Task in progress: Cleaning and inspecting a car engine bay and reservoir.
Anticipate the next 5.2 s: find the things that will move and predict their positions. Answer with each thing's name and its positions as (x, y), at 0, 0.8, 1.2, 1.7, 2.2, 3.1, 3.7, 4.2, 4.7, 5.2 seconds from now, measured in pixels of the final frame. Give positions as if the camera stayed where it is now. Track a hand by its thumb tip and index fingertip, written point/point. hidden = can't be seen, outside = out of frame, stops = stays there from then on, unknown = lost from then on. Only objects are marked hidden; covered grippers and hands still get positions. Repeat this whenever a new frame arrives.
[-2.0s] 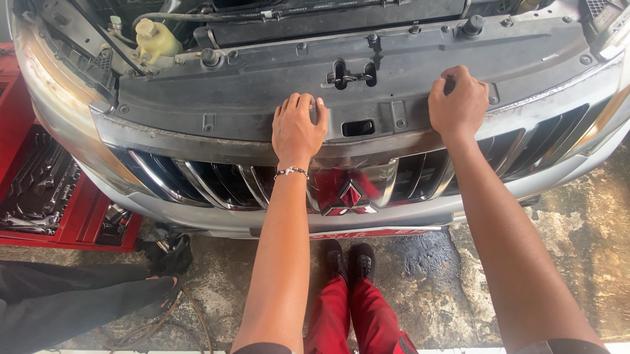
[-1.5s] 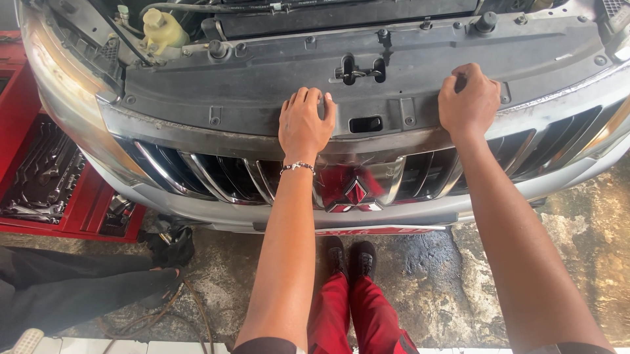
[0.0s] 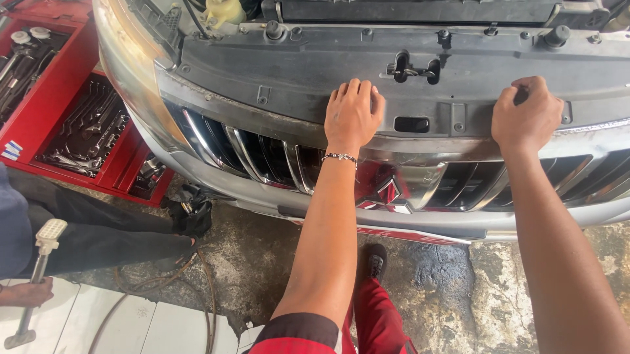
left hand: (375, 89)/(367, 97) (376, 90)/(367, 96) (376, 90)/(367, 95) (376, 90)/(367, 96) (377, 89)/(368, 94) (379, 90)/(369, 97) (431, 125)/(388, 94) (413, 119)/(399, 95) (414, 118)/(401, 97) (410, 117)/(404, 96)

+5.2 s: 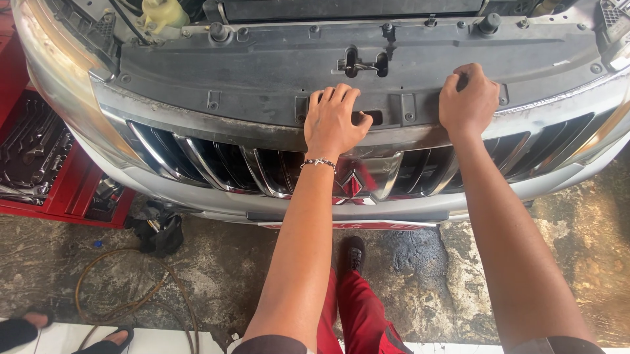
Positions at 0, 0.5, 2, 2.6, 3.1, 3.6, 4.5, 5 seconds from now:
left hand: (364, 115)/(356, 94) (380, 112)/(355, 94) (362, 114)/(361, 91) (366, 116)/(357, 93) (369, 116)/(357, 93) (371, 117)/(357, 92) (359, 106)/(354, 96) (358, 103)/(353, 98)

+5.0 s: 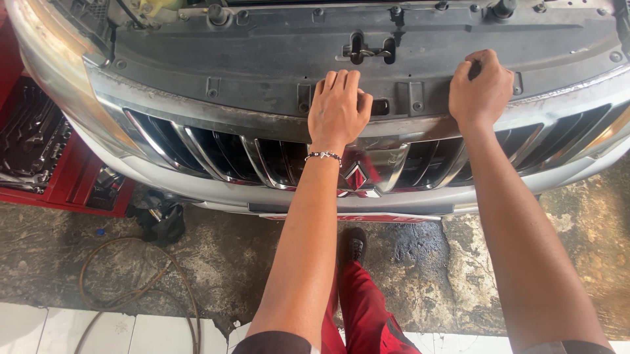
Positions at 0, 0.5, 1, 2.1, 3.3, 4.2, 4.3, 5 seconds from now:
purple cleaning cloth: hidden hidden hidden outside outside outside outside (21, 54)
left hand: (361, 91)/(355, 86) (361, 91)/(353, 93) (367, 92)/(356, 94) (162, 79)/(160, 66) outside outside outside outside
right hand: (468, 65)/(468, 61) (466, 73)/(464, 65) (472, 81)/(469, 76) unknown

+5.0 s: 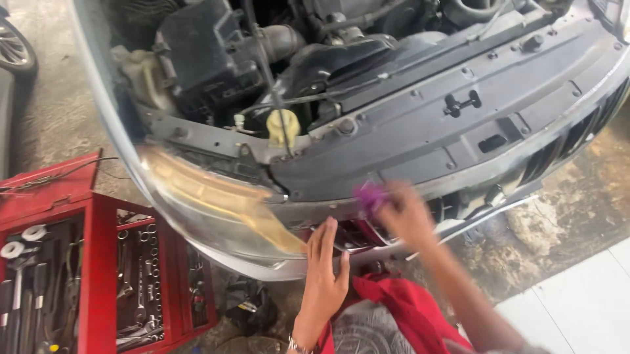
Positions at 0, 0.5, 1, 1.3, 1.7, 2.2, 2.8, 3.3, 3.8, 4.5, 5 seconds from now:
purple cleaning cloth: (372, 199) (339, 165) (369, 150) (366, 159) (513, 82) (524, 53) (505, 76) (506, 76) (504, 79) (504, 80) (484, 72)
left hand: (344, 253)/(331, 222) (342, 189)/(327, 172) (333, 183)/(327, 169) (356, 160)/(355, 147) (416, 140)/(414, 129) (413, 139)/(409, 132) (413, 143)/(407, 137) (416, 142)/(410, 135) (415, 145)/(410, 138) (416, 145)/(410, 136) (463, 109)/(455, 89)
right hand: (381, 204)/(382, 192) (343, 180)/(345, 174) (369, 168)/(377, 168) (368, 175)/(370, 169) (503, 107)/(506, 106) (494, 82)/(494, 80) (494, 97)/(490, 91) (495, 104)/(483, 92) (495, 104)/(483, 94) (497, 104)/(485, 92) (474, 103)/(464, 92)

